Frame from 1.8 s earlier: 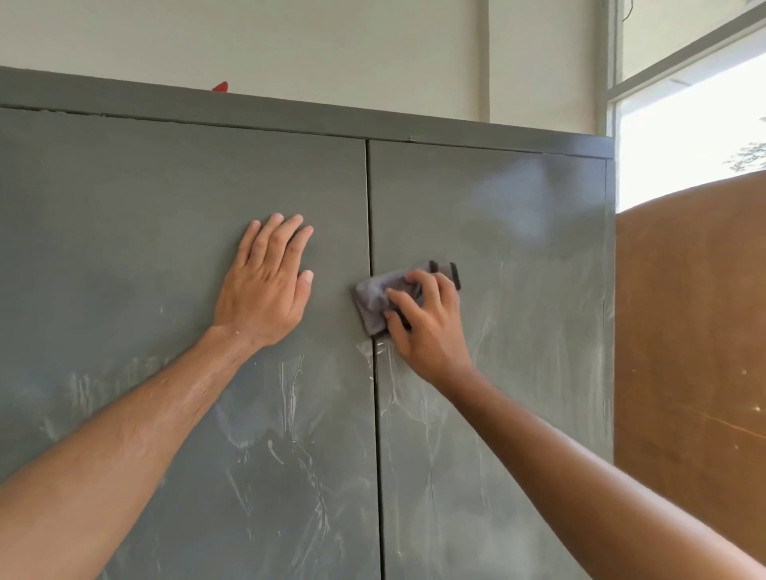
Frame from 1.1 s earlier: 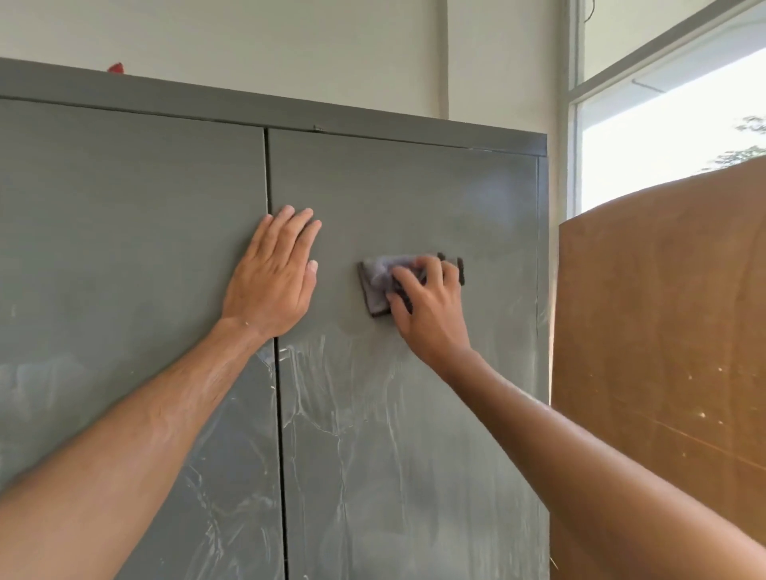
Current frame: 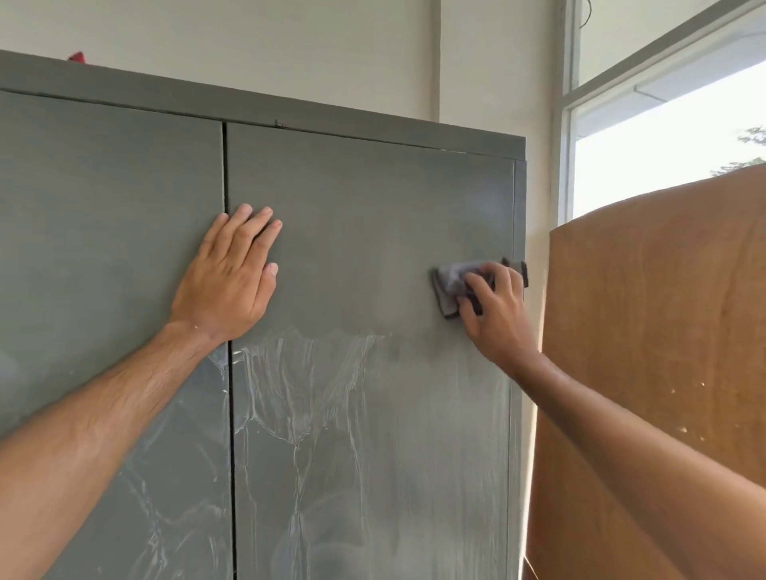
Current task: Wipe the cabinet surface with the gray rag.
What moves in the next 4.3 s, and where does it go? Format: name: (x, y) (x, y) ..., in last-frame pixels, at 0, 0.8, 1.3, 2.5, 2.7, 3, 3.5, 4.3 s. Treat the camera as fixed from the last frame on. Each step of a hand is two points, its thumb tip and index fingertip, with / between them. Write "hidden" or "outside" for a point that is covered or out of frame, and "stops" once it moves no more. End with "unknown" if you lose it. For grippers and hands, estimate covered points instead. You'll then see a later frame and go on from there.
gray rag: (474, 288) (496, 293) (482, 329) (465, 402) (477, 395) (506, 347) (506, 319) (468, 341)
left hand: (269, 261)/(268, 217) (270, 262)/(268, 217) (270, 262)/(268, 218) (448, 380)/(453, 374) (469, 401)/(461, 379) (493, 345)/(486, 316) (483, 308)/(486, 302) (292, 294)/(301, 270)
right hand: (465, 296)/(467, 284) (493, 301)/(496, 293) (471, 356)/(473, 321) (484, 377)/(472, 369) (497, 377)/(494, 366) (528, 331)/(542, 319) (489, 316)/(501, 315) (462, 337)/(480, 317)

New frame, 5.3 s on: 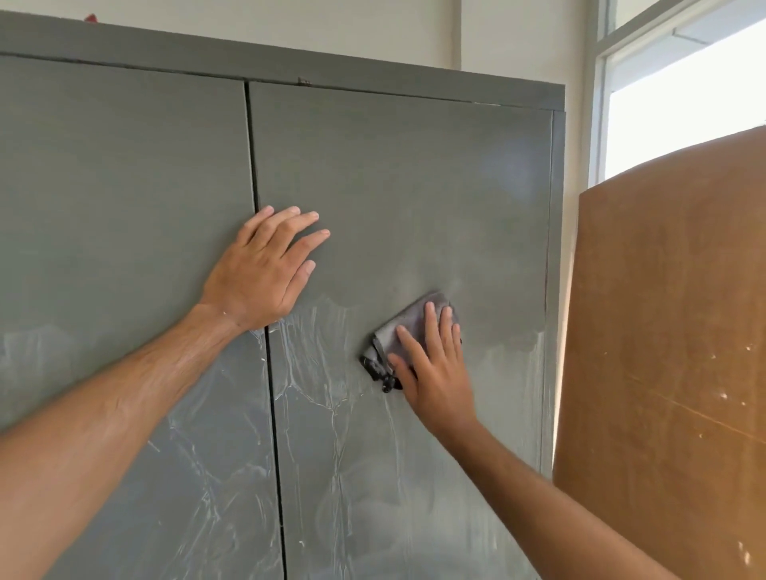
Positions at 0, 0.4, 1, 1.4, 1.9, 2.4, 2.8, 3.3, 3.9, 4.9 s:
gray rag: (409, 340) (383, 346) (323, 290) (307, 297) (282, 366) (277, 363) (248, 368) (243, 360) (204, 328) (103, 341)
left hand: (308, 256)/(319, 225) (294, 255)/(314, 225) (236, 250)/(253, 206) (235, 253)/(252, 207) (233, 251)/(250, 207) (234, 254)/(252, 211) (211, 319)/(231, 305) (231, 374)/(233, 347) (229, 320)/(184, 302) (133, 339)/(74, 319)
right hand: (398, 352)/(406, 330) (370, 357)/(379, 337) (304, 286)/(318, 275) (284, 295)/(300, 283) (271, 369)/(276, 352) (264, 362)/(271, 348) (259, 357)/(264, 360) (265, 364)/(249, 343) (290, 285)/(274, 278) (218, 270)/(210, 235)

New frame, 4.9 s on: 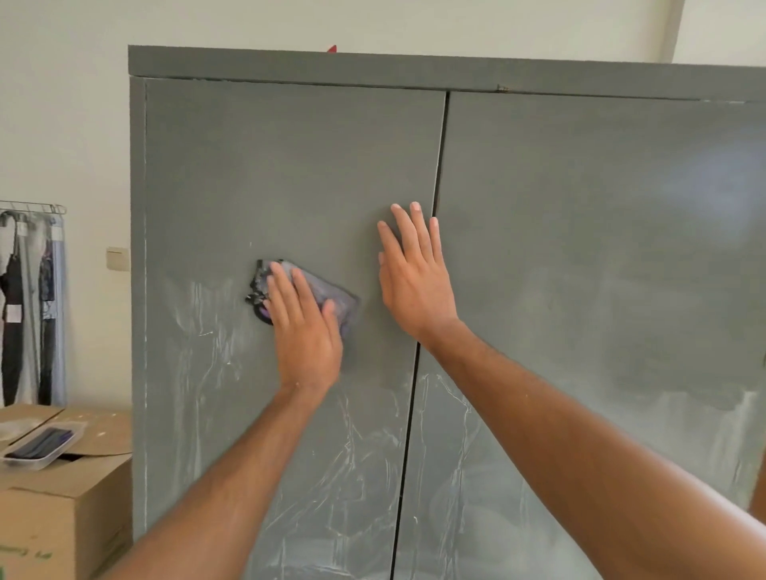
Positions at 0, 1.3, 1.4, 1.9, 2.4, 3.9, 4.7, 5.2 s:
gray rag: (303, 299) (235, 316) (207, 322) (166, 279) (184, 298) (186, 342) (166, 372) (239, 407)
left hand: (322, 302)/(288, 278) (256, 331)/(236, 295) (228, 332)/(204, 300) (188, 289)/(171, 254) (205, 323)/(198, 282) (205, 364)/(197, 323) (182, 395)/(180, 357) (245, 436)/(264, 396)
right hand: (393, 256)/(392, 226) (376, 254)/(391, 222) (374, 254)/(391, 222) (374, 255)/(389, 222) (372, 256)/(391, 221) (366, 258)/(392, 223) stops

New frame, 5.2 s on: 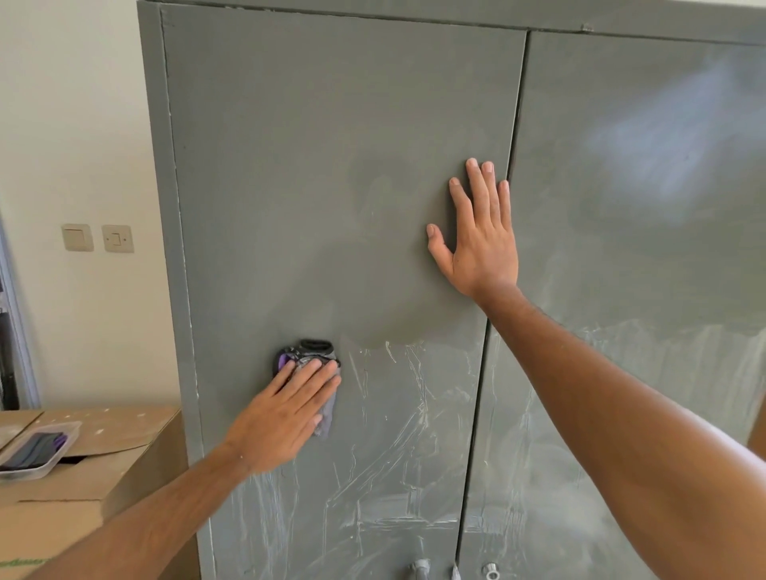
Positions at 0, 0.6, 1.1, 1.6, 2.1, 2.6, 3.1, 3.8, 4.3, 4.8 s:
gray rag: (306, 384) (352, 332) (391, 356) (398, 356) (399, 372) (429, 343) (448, 358) (499, 378) (557, 355) (618, 314)
left hand: (318, 412)/(332, 370) (369, 357)/(370, 310) (408, 386)/(411, 338) (381, 373)/(420, 344) (389, 363)/(388, 345) (396, 333)/(401, 325) (411, 313)/(426, 304) (470, 306)/(481, 293) (539, 290)/(550, 271) (567, 293)/(576, 258)
right hand: (437, 219)/(463, 179) (439, 220)/(464, 181) (435, 222)/(459, 180) (438, 326)/(442, 336) (414, 383)/(424, 384) (407, 342)/(439, 335) (424, 346)/(465, 348) (484, 376)/(520, 372) (546, 346)/(575, 350) (607, 306)/(636, 311)

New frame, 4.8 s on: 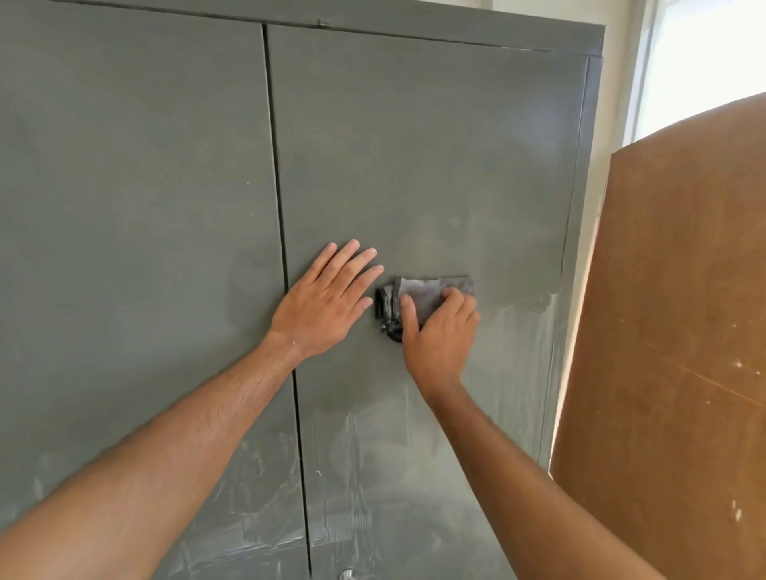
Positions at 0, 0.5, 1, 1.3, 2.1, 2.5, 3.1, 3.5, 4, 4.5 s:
gray rag: (423, 306) (448, 351) (525, 319) (532, 344) (541, 346) (537, 361) (492, 409) (475, 407) (450, 399) (463, 425)
left hand: (366, 292)/(371, 256) (366, 294)/(371, 256) (366, 294)/(369, 256) (367, 296)/(370, 257) (369, 299)/(370, 257) (369, 298)/(370, 257) (370, 299)/(371, 258) (372, 300)/(372, 257) (371, 304)/(373, 262) (412, 407)/(420, 396)
right hand: (408, 301)/(442, 302) (433, 358)/(463, 341) (512, 310)/(539, 317) (520, 337)/(548, 336) (528, 332)/(547, 346) (526, 350)/(546, 360) (472, 403)/(497, 404) (459, 397)/(487, 399) (438, 396)/(463, 376) (478, 426)/(477, 410)

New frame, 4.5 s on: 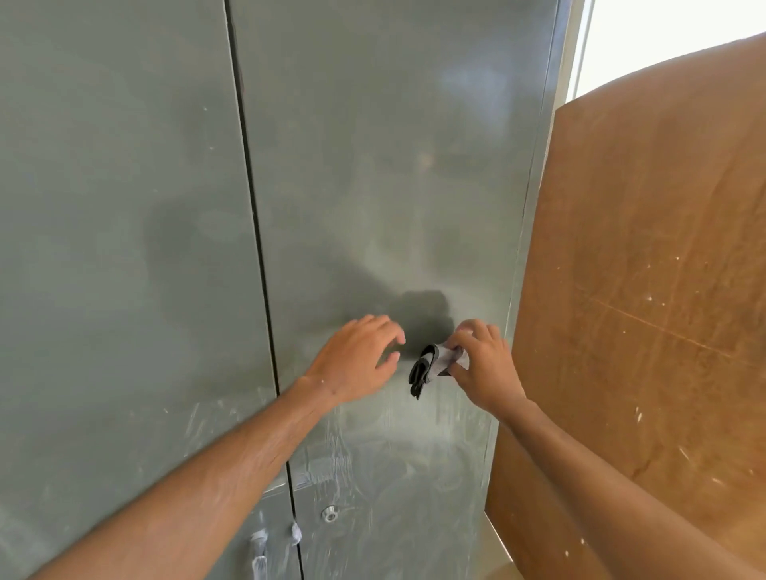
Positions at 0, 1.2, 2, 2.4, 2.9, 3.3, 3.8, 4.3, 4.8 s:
gray rag: (437, 365) (441, 370) (442, 422) (430, 391) (450, 361) (454, 326) (442, 322) (378, 329) (344, 369)
left hand: (393, 351)/(400, 340) (438, 401)/(431, 404) (436, 454)/(419, 422) (421, 404)/(418, 387) (425, 374)/(436, 359) (389, 336)/(390, 322) (312, 304)/(326, 265) (312, 299)/(327, 263) (284, 291)/(302, 263)
right hand: (451, 364)/(450, 350) (471, 336)/(450, 344) (468, 414)/(458, 403) (452, 366)/(442, 373) (459, 352)/(471, 352) (453, 325)/(469, 289) (419, 314)/(431, 299) (377, 355)/(352, 341) (354, 385)/(321, 381)

